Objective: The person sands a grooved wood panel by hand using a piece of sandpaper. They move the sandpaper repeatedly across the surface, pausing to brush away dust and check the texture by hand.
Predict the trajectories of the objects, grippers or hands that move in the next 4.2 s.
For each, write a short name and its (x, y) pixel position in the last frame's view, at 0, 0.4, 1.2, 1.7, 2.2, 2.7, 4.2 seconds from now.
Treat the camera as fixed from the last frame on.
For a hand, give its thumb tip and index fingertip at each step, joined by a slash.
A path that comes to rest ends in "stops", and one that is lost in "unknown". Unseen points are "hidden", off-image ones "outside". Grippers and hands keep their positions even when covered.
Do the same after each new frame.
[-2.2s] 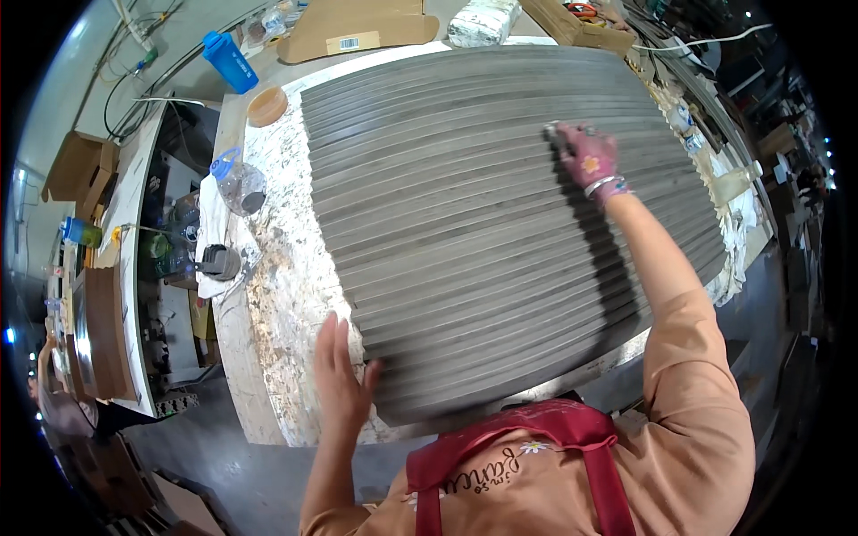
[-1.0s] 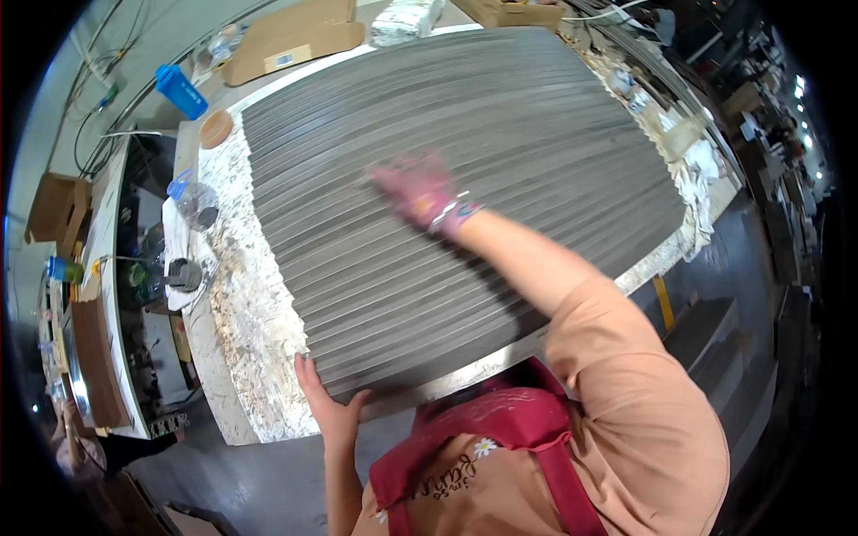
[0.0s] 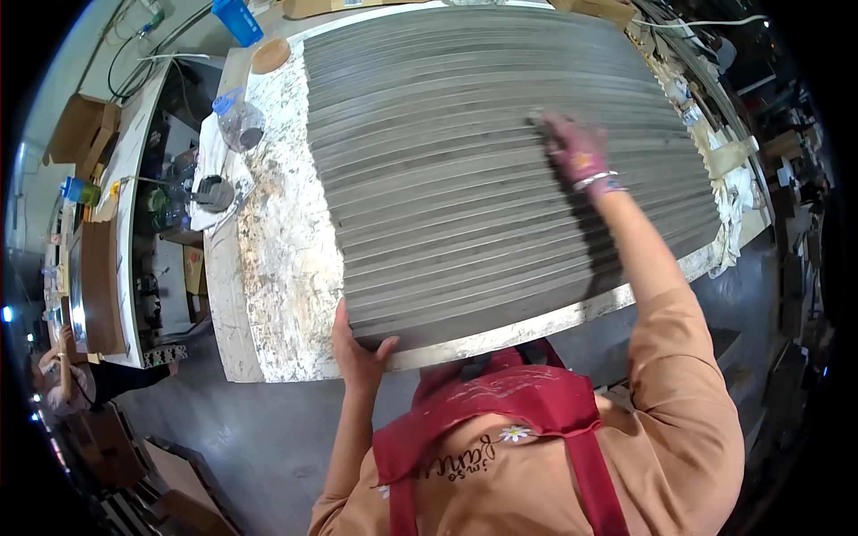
folded gray sandpaper pad: (543, 126) (492, 150) (486, 216) (577, 203) (670, 182) (710, 186) (649, 238)
left hand: (395, 341)/(341, 303) (395, 340)/(343, 303) (378, 342)/(331, 303) (364, 343)/(322, 301) (342, 341)/(308, 311) (338, 340)/(305, 311) (348, 333)/(314, 313)
right hand: (547, 143)/(536, 120) (508, 171)/(493, 147) (512, 240)/(504, 215) (595, 218)/(588, 195) (674, 199)/(674, 178) (707, 197)/(707, 178) (667, 253)/(668, 228)

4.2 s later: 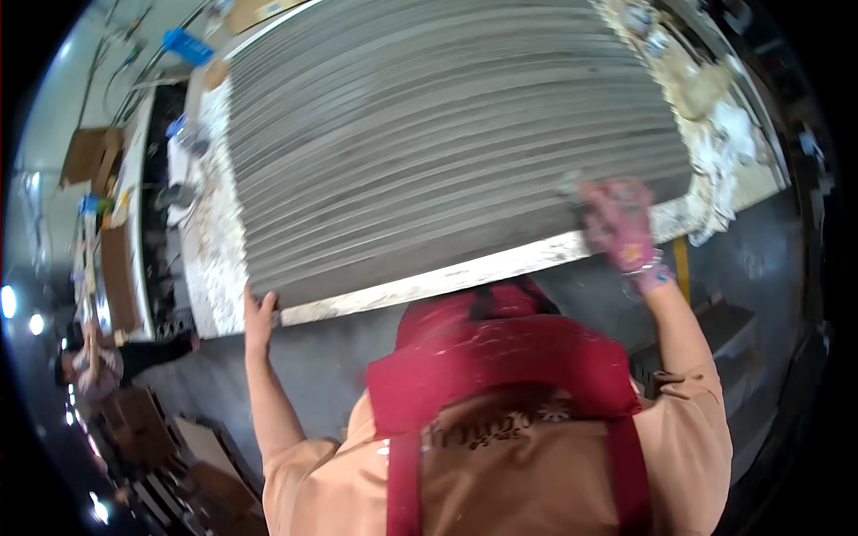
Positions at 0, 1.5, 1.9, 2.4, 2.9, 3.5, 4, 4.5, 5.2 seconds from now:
folded gray sandpaper pad: (575, 190) (225, 189) (225, 192) (194, 192) (194, 189) (193, 183) (196, 193) (195, 185) (192, 202)
thin gray putty spatula: (168, 198) (170, 200) (180, 194) (178, 195) (185, 199) (194, 194) (193, 205) (203, 199) (194, 202)
left hand: (273, 293)/(253, 278) (164, 200)/(162, 201) (179, 192)/(178, 197) (166, 208)/(172, 212) (179, 213)/(182, 216) (182, 214)/(185, 219) (185, 218)/(189, 224) (189, 216)/(191, 221) (181, 219)/(185, 222)
right hand: (606, 210)/(600, 176) (230, 189)/(233, 189) (228, 189)/(231, 195) (197, 187)/(197, 194) (197, 183)/(194, 192) (198, 179)/(195, 185) (201, 185)/(198, 192) (201, 179)/(198, 188) (197, 193)/(195, 202)

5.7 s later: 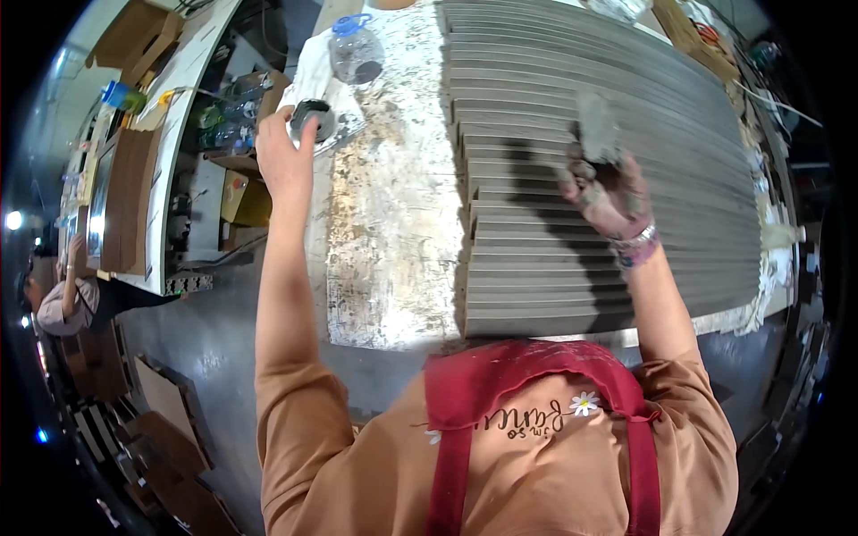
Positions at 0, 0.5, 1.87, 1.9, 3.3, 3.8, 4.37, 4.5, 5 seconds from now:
folded gray sandpaper pad: (597, 129) (526, 264) (655, 267) (653, 267) (701, 266) (478, 262) (520, 186) (470, 228) (676, 200)
left hand: (319, 125)/(299, 118) (482, 331)/(457, 279) (479, 329)/(457, 281) (479, 329)/(458, 280) (403, 168)/(401, 145) (406, 169)/(403, 148) (409, 170)/(404, 149) (406, 171)/(402, 150) (406, 163)/(403, 142)
right hand: (630, 155)/(579, 136) (540, 289)/(546, 246) (631, 296)/(639, 265) (633, 298)/(642, 266) (685, 284)/(699, 261) (533, 275)/(523, 253) (526, 225)/(518, 205) (509, 242)/(501, 219) (664, 216)/(672, 190)

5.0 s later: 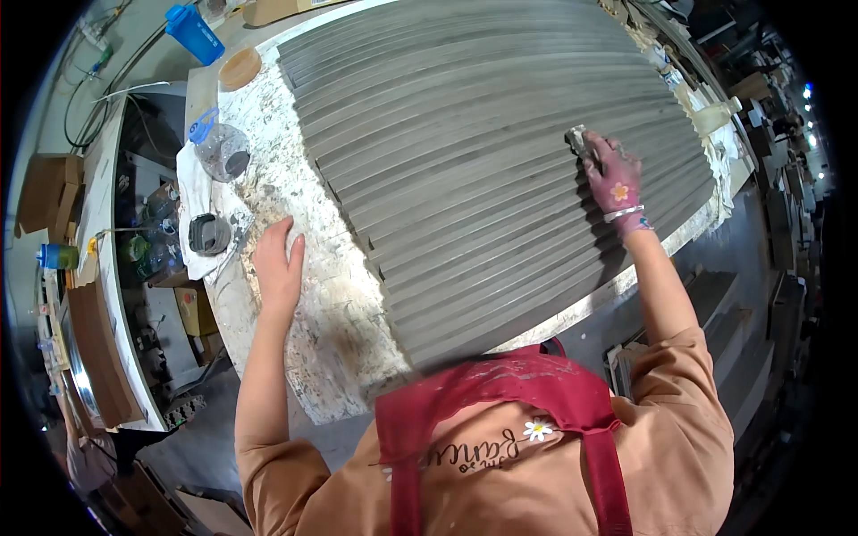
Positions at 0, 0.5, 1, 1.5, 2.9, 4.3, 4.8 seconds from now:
folded gray sandpaper pad: (581, 143) (357, 234) (466, 118) (452, 115) (363, 84) (386, 131) (434, 93)
left hand: (300, 239)/(290, 220) (306, 179)/(292, 164) (303, 181)/(290, 165) (292, 170)/(278, 155) (295, 148)/(286, 131) stops
right hand: (574, 165)/(572, 136) (394, 230)/(372, 226) (486, 141)/(468, 115) (475, 143)/(458, 116) (371, 103)/(355, 87) (428, 130)/(407, 114) (448, 115)/(433, 92)

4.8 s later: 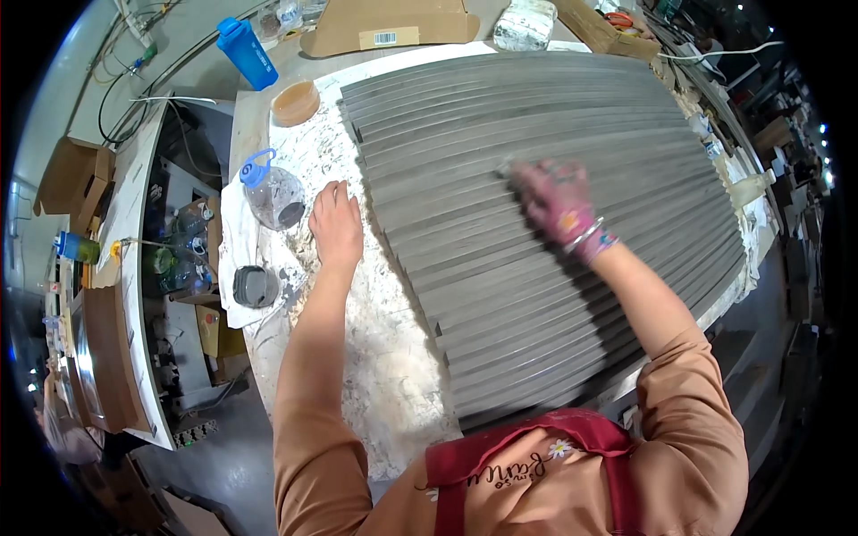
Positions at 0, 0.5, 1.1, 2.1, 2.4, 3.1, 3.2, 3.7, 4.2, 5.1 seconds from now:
folded gray sandpaper pad: (511, 172) (384, 153) (401, 156) (424, 103) (382, 141) (381, 123) (377, 112) (353, 100) (361, 77) (457, 55)
left hand: (353, 201)/(343, 183) (358, 202)/(347, 183) (352, 205)/(343, 187) (361, 185)/(344, 165) (356, 188)/(338, 170) (362, 187)/(345, 169) stops
right hand: (523, 197)/(510, 171) (414, 171)/(402, 149) (430, 165)/(421, 145) (435, 117)/(419, 103) (422, 148)/(401, 131) (428, 124)/(399, 104) (408, 119)/(382, 103) (380, 106)/(359, 96) (382, 82)/(370, 74) (461, 64)/(455, 58)

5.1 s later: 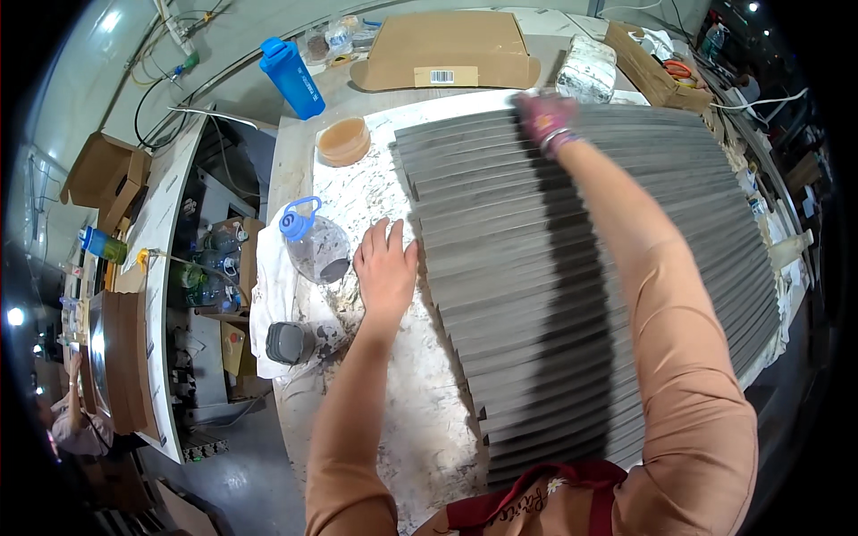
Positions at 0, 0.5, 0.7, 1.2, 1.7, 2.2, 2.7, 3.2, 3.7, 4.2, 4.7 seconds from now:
folded gray sandpaper pad: (520, 105) (554, 130) (485, 154) (456, 184) (411, 142) (619, 108) (674, 145) (729, 238) (646, 218) (602, 148) (554, 133)
left hand: (412, 247)/(397, 224) (412, 246)/(400, 222) (410, 247)/(397, 225) (406, 248)/(393, 227) (402, 248)/(392, 225) (399, 247)/(393, 223) (402, 247)/(391, 224) (402, 304)/(400, 289) (412, 351)/(404, 333) (409, 363)/(392, 346) (384, 365)/(378, 341)
right hand: (525, 115)/(518, 107) (555, 148)/(545, 123) (518, 173)/(503, 151) (497, 198)/(476, 174) (446, 159)/(432, 140) (614, 123)/(609, 112) (677, 157)/(678, 140) (736, 244)/(728, 232) (653, 227)/(646, 209) (603, 157)/(595, 148) (561, 138)/(558, 125)

